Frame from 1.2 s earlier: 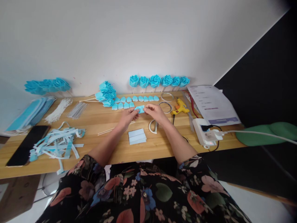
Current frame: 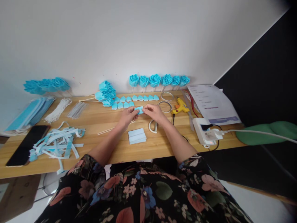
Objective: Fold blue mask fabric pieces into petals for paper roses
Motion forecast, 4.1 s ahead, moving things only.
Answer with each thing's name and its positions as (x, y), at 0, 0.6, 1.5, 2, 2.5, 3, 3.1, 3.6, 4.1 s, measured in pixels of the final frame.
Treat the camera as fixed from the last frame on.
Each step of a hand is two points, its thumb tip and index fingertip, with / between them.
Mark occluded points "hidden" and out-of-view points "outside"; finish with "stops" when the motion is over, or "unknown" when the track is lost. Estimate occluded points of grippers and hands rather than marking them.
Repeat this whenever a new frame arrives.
right hand: (142, 110)/(144, 112) (142, 109)/(142, 110) (141, 110)/(141, 111) (142, 110)/(140, 102) (142, 111)/(139, 103) (144, 106)/(142, 105) (144, 106)/(143, 108) (142, 109)/(144, 110) (142, 109)/(142, 112)

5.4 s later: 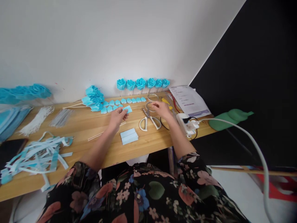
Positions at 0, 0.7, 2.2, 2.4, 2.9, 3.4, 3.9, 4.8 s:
small blue mask fabric piece: (128, 110) (128, 111) (126, 115) (126, 115) (125, 114) (124, 114) (127, 116) (128, 112)
right hand: (152, 106)/(150, 106) (147, 111)/(146, 112) (129, 113)/(126, 114) (129, 113)/(126, 113) (129, 114)/(126, 114) (129, 114)/(126, 115) (133, 111)/(129, 105) (131, 112)/(128, 105)

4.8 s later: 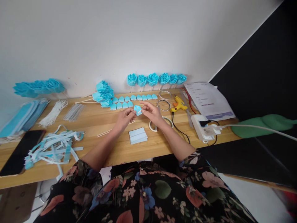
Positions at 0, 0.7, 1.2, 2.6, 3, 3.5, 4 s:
left hand: (138, 112)/(135, 115) (138, 112)/(133, 115) (137, 112)/(134, 115) (140, 112)/(138, 114) (140, 112)/(139, 113) (140, 113)/(138, 112) (139, 112)/(138, 108)
right hand: (141, 111)/(139, 103) (162, 111)/(158, 109) (157, 109)/(155, 110) (145, 115)/(140, 114) (143, 115)/(140, 115) (143, 116)/(139, 115) (146, 114)/(141, 109)

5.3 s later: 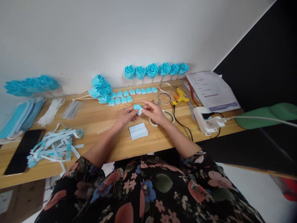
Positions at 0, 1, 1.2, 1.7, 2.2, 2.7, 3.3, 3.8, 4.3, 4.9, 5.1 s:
right hand: (142, 110)/(139, 102) (145, 106)/(145, 108) (148, 104)/(147, 106) (144, 108)/(143, 109) (142, 110)/(140, 111) (142, 110)/(140, 101) (144, 109)/(140, 100) (142, 111)/(139, 102) (145, 107)/(142, 99) (156, 104)/(156, 103) (156, 102)/(156, 103)

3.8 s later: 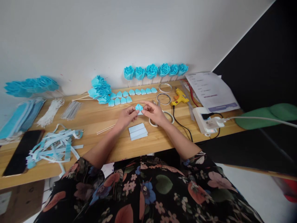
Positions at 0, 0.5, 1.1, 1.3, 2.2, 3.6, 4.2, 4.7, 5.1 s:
right hand: (142, 112)/(139, 103) (144, 108)/(142, 99) (156, 104)/(156, 104) (156, 102)/(155, 103) (145, 103)/(143, 104) (143, 109)/(139, 109) (143, 106)/(139, 99) stops

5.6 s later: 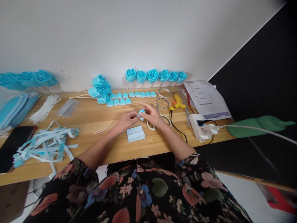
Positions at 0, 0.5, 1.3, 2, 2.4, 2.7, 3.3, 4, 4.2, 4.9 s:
left hand: (142, 117)/(137, 119) (143, 118)/(137, 121) (138, 111)/(135, 115) (139, 113)/(137, 116) (140, 113)/(138, 116) (140, 114)/(138, 117) (139, 115)/(136, 118) (140, 115)/(136, 117) (141, 115)/(138, 117) (139, 111)/(135, 114)

